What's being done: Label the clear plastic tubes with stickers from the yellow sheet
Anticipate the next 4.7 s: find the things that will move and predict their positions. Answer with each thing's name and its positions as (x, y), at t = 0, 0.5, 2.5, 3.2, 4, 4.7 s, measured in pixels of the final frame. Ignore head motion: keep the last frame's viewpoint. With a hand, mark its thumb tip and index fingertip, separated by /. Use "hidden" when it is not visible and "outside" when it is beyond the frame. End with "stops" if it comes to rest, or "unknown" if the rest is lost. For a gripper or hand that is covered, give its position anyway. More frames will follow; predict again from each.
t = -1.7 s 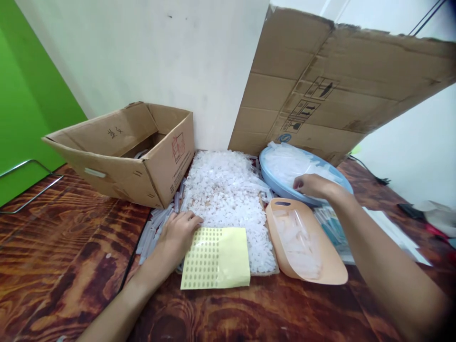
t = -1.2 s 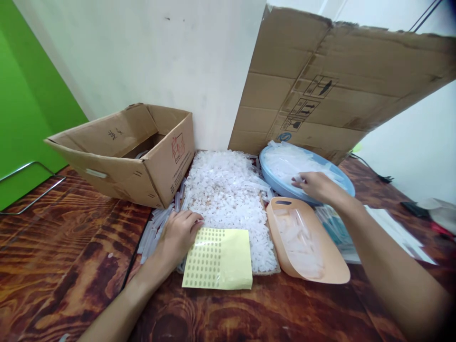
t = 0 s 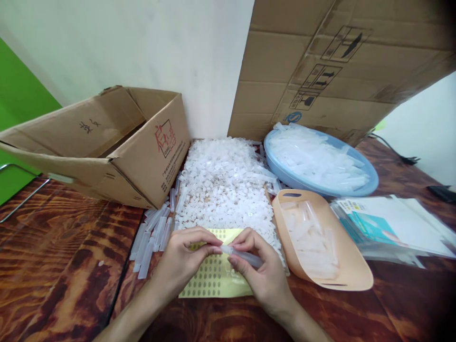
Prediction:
clear plastic tube: (242, 255) (242, 256) (255, 255) (242, 253) (234, 251) (235, 257)
left hand: (220, 244)/(223, 248) (222, 238)/(224, 245) outside outside (216, 255)/(227, 243) (220, 261)/(229, 249)
right hand: (230, 251)/(239, 256) (234, 254)/(240, 261) (242, 251)/(246, 251) (239, 255)/(235, 250) (232, 249)/(227, 248) (243, 260)/(239, 251)

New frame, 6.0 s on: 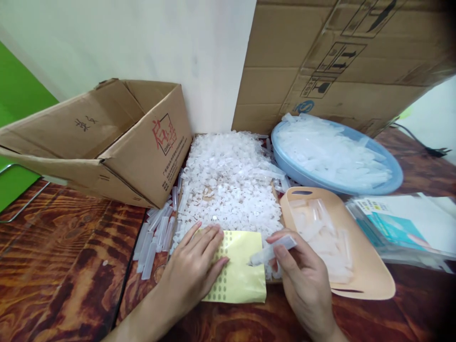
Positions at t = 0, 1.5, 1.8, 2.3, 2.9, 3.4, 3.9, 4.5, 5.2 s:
yellow sticker sheet: (231, 267) (230, 303) (229, 305) (230, 297) (232, 298) (232, 304) (233, 296) (228, 300) (228, 303)
clear plastic tube: (272, 251) (258, 277) (261, 276) (259, 282) (256, 281) (255, 281) (256, 257) (243, 277) (243, 279)
left hand: (224, 253)/(226, 232) (229, 277)/(239, 277) (230, 280)/(239, 276) (228, 274)/(236, 275) (224, 273)/(234, 276) (222, 271)/(230, 280) (224, 270)/(227, 277) (231, 274)/(233, 282) (233, 274)/(233, 283)
right hand: (274, 241)/(269, 240) (230, 276)/(249, 297) (233, 275)/(246, 296) (235, 273)/(243, 294) (237, 272)/(247, 295) (235, 274)/(246, 296) (237, 261)/(244, 256) (232, 272)/(235, 280) (231, 273)/(233, 281)

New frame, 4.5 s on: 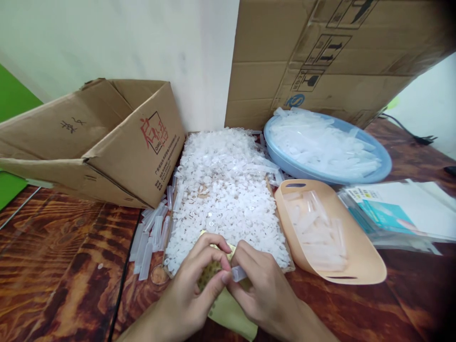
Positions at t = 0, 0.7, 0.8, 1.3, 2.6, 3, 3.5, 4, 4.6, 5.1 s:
yellow sticker sheet: (225, 297) (225, 300) (225, 299) (226, 301) (223, 284) (221, 288) stops
clear plastic tube: hidden hidden hidden hidden hidden hidden hidden (317, 155) (221, 240) (224, 257)
left hand: (226, 270)/(228, 279) (228, 270)/(228, 280) (228, 270)/(228, 281) (228, 270)/(230, 278) (195, 237)/(205, 234) (184, 231)/(197, 229) (191, 228)/(194, 232) (194, 230)/(199, 228) (195, 232)/(197, 231) (205, 243)/(204, 261)
right hand: (228, 269)/(231, 277) (227, 270)/(230, 277) (227, 271)/(230, 277) (228, 272)/(227, 276) (329, 198)/(325, 199) (306, 166)/(305, 166) (306, 168)/(309, 170) (307, 150)/(319, 154) (234, 246)/(221, 241) (229, 262)/(222, 261)

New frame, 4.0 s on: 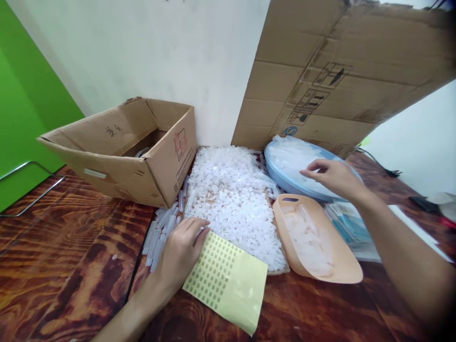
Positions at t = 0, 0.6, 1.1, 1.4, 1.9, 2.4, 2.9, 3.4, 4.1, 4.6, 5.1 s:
yellow sticker sheet: (227, 278) (227, 278) (227, 278) (227, 278) (227, 278) (227, 278) (227, 278) (227, 278) (232, 279) (236, 277) (239, 279)
clear plastic tube: (308, 175) (232, 235) (233, 250) (228, 251) (256, 242) (264, 244) (239, 247) (240, 241) (263, 234) (269, 243) (261, 265)
left hand: (206, 228)/(210, 226) (209, 228)/(210, 227) (217, 237)/(215, 253) (224, 239)/(215, 260) (215, 204)/(213, 212) (219, 209)/(219, 208) (227, 243)/(224, 241) (226, 241)/(232, 236) (229, 257)/(230, 235) (227, 246)/(230, 249) (233, 252)/(242, 250)
right hand: (300, 170)/(309, 175) (243, 239)/(232, 235) (237, 254)/(231, 252) (236, 258)/(224, 258) (248, 241)/(247, 241) (252, 240)/(253, 240) (239, 239)/(235, 256) (245, 247)/(242, 232) (260, 238)/(258, 231) (256, 249)/(252, 246) (244, 258)/(238, 269)

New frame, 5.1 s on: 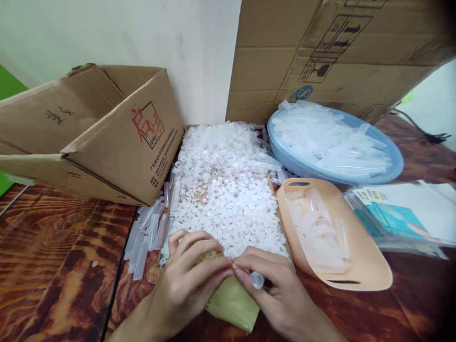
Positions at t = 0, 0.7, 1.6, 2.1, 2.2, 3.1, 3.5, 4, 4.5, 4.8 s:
yellow sticker sheet: (229, 294) (227, 295) (227, 298) (220, 294) (220, 295) (219, 295) (218, 295) (221, 300) (224, 291) (223, 288)
clear plastic tube: (257, 279) (255, 284) (254, 280) (245, 274) (243, 276) (243, 275) (242, 276) (248, 284) (281, 328) (279, 314)
left hand: (222, 263)/(232, 262) (224, 266)/(232, 270) (221, 265)/(227, 271) (232, 276)/(234, 284) (233, 277)/(235, 285) (231, 272)/(235, 281) (232, 273)/(236, 280) (224, 267)/(226, 258) (211, 251)/(218, 250) (206, 244)/(213, 241)
right hand: (235, 272)/(228, 283) (237, 271)/(227, 283) (237, 272)/(229, 282) (232, 266)/(237, 275) (230, 269)/(233, 276) (232, 267)/(232, 276) (232, 267)/(232, 277) (236, 285)/(245, 296) (282, 324)/(279, 333) (275, 311)/(274, 313)

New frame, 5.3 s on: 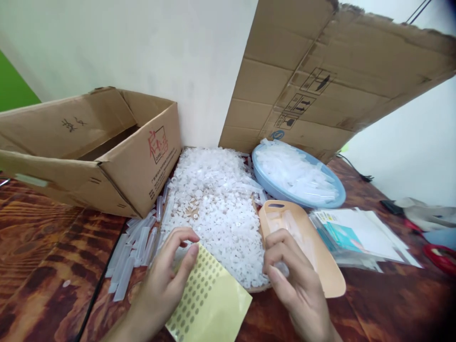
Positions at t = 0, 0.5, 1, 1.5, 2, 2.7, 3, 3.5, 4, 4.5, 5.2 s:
yellow sticker sheet: (209, 299) (207, 289) (208, 307) stops
clear plastic tube: hidden hidden (281, 176) (248, 258) (233, 265) (217, 278) (217, 278) (239, 267) (239, 266) (235, 265) (228, 258)
left hand: (195, 246)/(199, 241) (190, 247)/(198, 242) (174, 236)/(182, 240) (188, 234)/(191, 238) (201, 251)/(203, 252) (222, 278)/(198, 286) (218, 272)/(198, 282) (188, 223)/(197, 227) (211, 249)/(208, 245) (210, 266)/(218, 259) (210, 260)/(217, 254)
right hand: (272, 261)/(271, 278) (292, 224)/(292, 227) (279, 177)/(276, 173) (243, 255)/(232, 236) (228, 268)/(223, 253) (226, 285)/(221, 296) (223, 285)/(215, 289) (233, 263)/(230, 265) (234, 269)/(228, 261) (228, 259)/(224, 260) (228, 262)/(229, 251)

